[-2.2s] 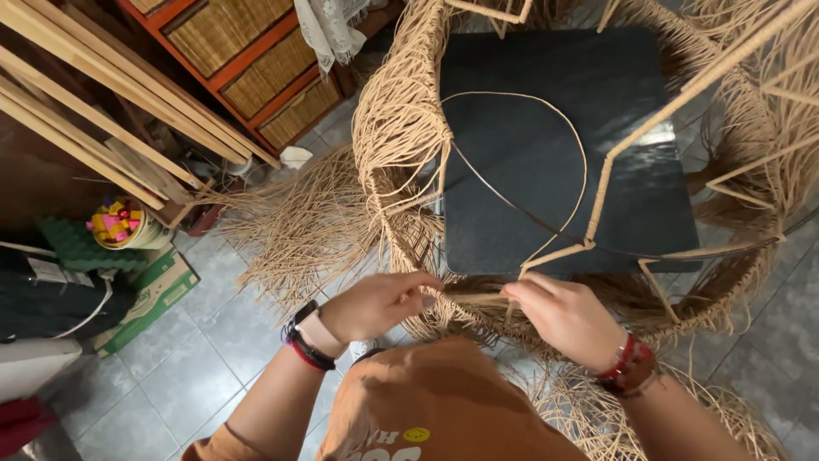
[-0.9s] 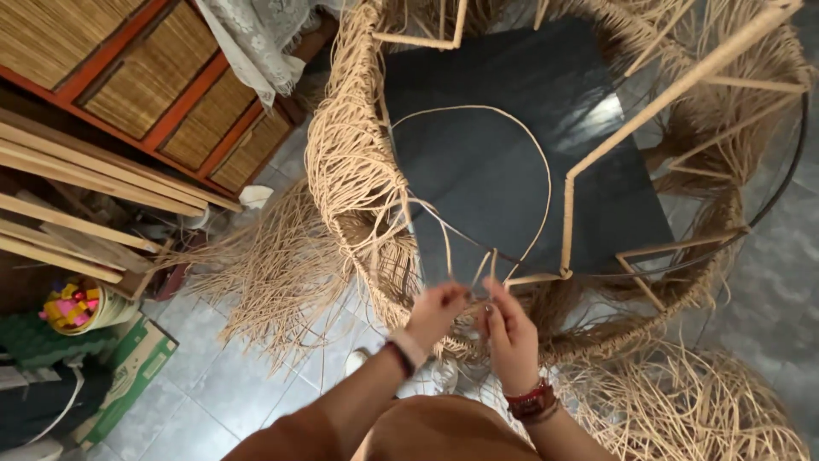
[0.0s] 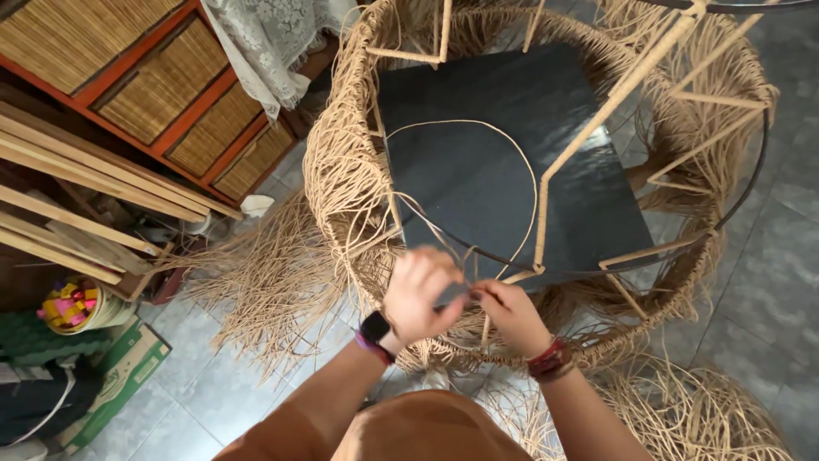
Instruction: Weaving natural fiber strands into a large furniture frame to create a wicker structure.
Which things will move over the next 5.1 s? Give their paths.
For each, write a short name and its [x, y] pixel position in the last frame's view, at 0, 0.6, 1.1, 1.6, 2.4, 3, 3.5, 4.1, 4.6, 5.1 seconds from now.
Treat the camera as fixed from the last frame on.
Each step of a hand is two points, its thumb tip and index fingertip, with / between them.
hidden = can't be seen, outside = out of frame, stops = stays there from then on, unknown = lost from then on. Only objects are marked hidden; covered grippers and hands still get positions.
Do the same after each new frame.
tan fiber strand: [468, 259] [451, 257] [448, 259] [443, 263] [435, 265] [430, 258] [430, 259] [420, 255] [423, 248] [421, 243]
left hand: [462, 289]/[460, 277] [434, 319]/[448, 316] [462, 324]/[461, 324] [457, 322]/[459, 340] [439, 342]/[445, 344] [440, 327]/[453, 332] [418, 344]/[426, 347] [418, 322]/[416, 327] [368, 312]/[367, 313] [417, 226]/[416, 223]
right hand: [476, 293]/[469, 289] [462, 281]/[456, 282] [453, 280]/[446, 278] [445, 287]/[435, 269] [446, 274]/[427, 263] [448, 272]/[426, 263] [447, 274]/[426, 261] [432, 281]/[414, 261] [426, 276]/[412, 256] [434, 269]/[426, 268]

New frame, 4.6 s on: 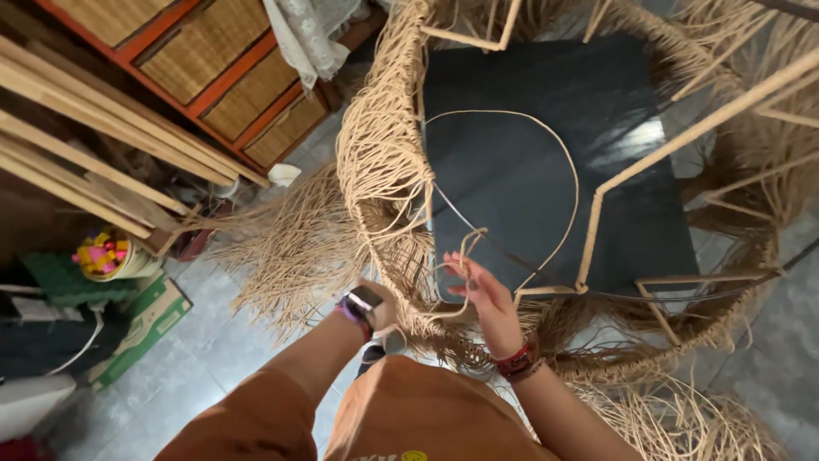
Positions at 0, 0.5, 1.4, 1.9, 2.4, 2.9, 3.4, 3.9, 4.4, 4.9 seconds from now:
tan fiber strand: [465, 250] [468, 249] [479, 241] [468, 263] [471, 263] [469, 262] [392, 207] hidden hidden hidden
left hand: [398, 305]/[397, 305] [467, 231]/[465, 227] [492, 180]/[481, 185] [436, 249]/[448, 243] [457, 258]/[460, 272] [447, 298]/[455, 299] [344, 235]/[362, 214] [463, 330]/[477, 325] outside outside
right hand: [470, 283]/[457, 260] [479, 277]/[470, 274] [471, 302]/[461, 305] [452, 321]/[439, 320] [471, 305]/[466, 299] [486, 248]/[490, 241] [436, 194]/[441, 185] [508, 371]/[533, 341] outside outside

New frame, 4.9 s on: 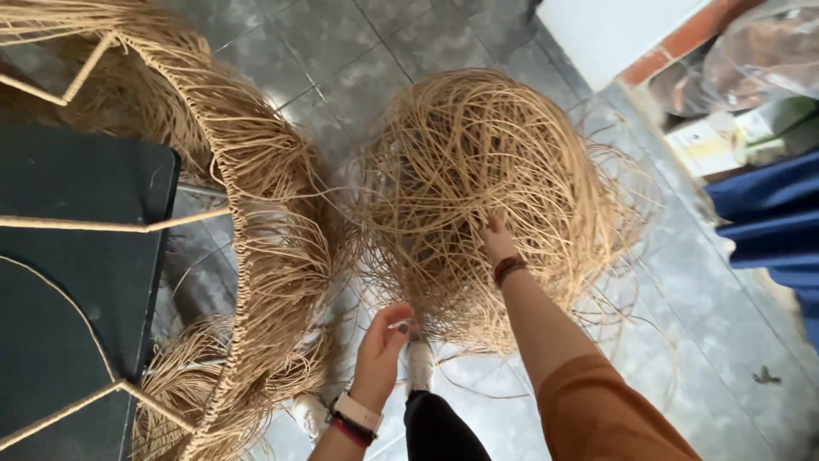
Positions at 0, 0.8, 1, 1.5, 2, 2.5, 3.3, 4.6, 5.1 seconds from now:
tan fiber strand: hidden [526, 397] outside outside outside outside outside outside outside
left hand: [400, 336]/[408, 310] [505, 324]/[527, 326] [529, 415]/[547, 425] [437, 425]/[472, 404] outside outside outside outside outside
right hand: [483, 229]/[489, 215] [544, 422]/[542, 414] outside/[523, 460] outside outside outside outside outside outside

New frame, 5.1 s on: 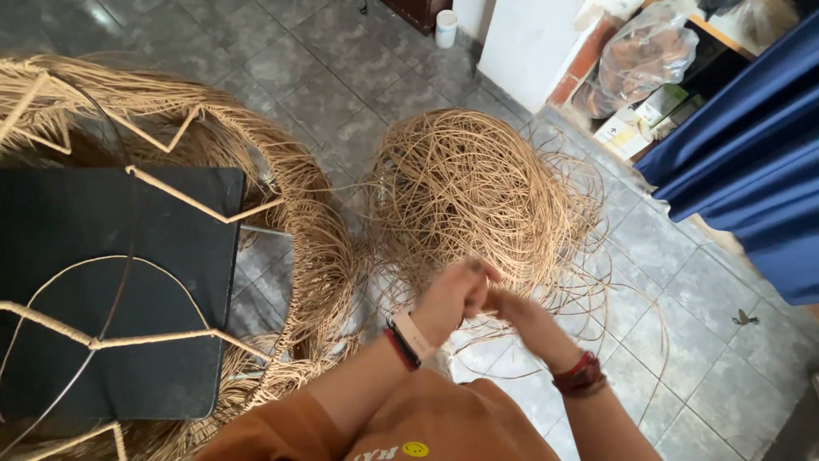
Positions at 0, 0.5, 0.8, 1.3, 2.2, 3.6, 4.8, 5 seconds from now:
tan fiber strand: [488, 295] [474, 324] [508, 305] [482, 267] [515, 269] [246, 439] outside outside
left hand: [477, 269]/[494, 276] [480, 252]/[500, 263] [481, 304]/[500, 296] [492, 283]/[503, 303] [510, 284]/[537, 279] outside outside outside
right hand: [499, 308]/[481, 304] [494, 331]/[481, 332] [523, 256]/[504, 265] [504, 283]/[486, 257] [499, 312]/[485, 330] [285, 372]/[283, 369] outside outside/[94, 455]

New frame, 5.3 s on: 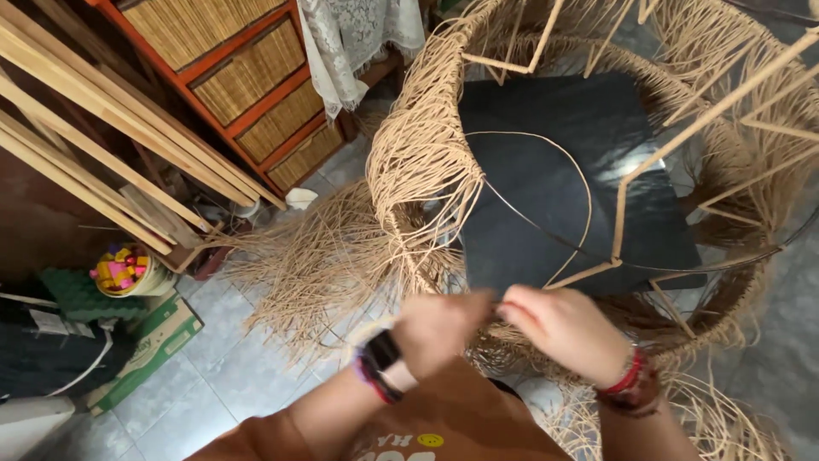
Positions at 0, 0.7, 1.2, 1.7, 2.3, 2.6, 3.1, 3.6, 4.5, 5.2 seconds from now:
tan fiber strand: [494, 311] [536, 280] [541, 257] [541, 268] [502, 224] [548, 259] [540, 255] [530, 245] [513, 246] [509, 246]
left hand: [476, 317]/[478, 283] [476, 271]/[486, 271] [466, 247]/[471, 241] [499, 242]/[500, 219] [521, 265]/[520, 258] [528, 306]/[521, 303] [541, 250]/[537, 240] [522, 286]/[508, 295] [513, 308]/[517, 313] [511, 308]/[519, 313]
right hand: [512, 311]/[516, 318] [594, 293]/[599, 300] [609, 277]/[615, 284] [593, 251]/[568, 248] [552, 263]/[557, 229] [546, 287]/[528, 277] [549, 274]/[545, 265] [530, 272]/[527, 270] [520, 263]/[510, 251] [517, 269]/[507, 254]

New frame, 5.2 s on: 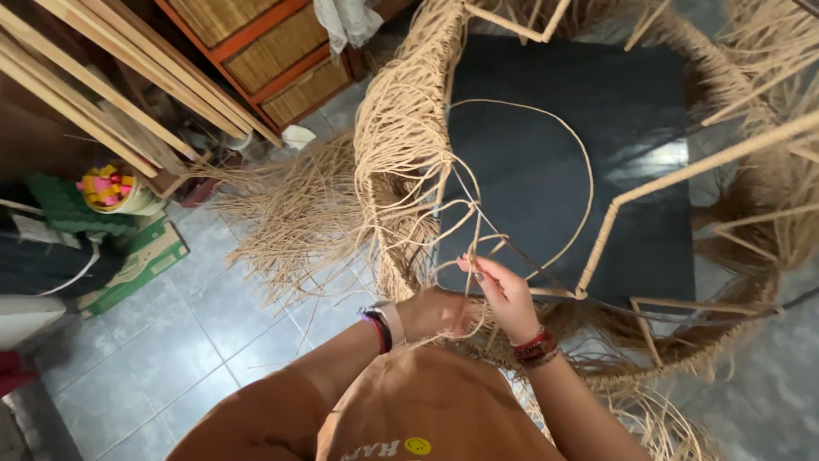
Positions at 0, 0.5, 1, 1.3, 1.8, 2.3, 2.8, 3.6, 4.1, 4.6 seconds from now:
tan fiber strand: [475, 243] [476, 243] [473, 243] [472, 244] [471, 241] [479, 247] [492, 249] [497, 234] [488, 259] [493, 253]
left hand: [464, 310]/[470, 317] [457, 337]/[455, 336] [441, 321]/[423, 335] [437, 307]/[430, 311] [454, 294]/[460, 298] [395, 281]/[396, 276] [496, 234]/[493, 232] [517, 170]/[510, 173] [468, 253]/[472, 271] [457, 278]/[484, 264]
right hand: [476, 272]/[469, 254] [477, 267]/[464, 249] [475, 269]/[462, 253] [474, 271]/[463, 255] [473, 270]/[459, 253] [475, 272]/[465, 257] [489, 276]/[489, 257] [486, 288]/[472, 298] [454, 311]/[446, 314] [521, 258]/[517, 256]

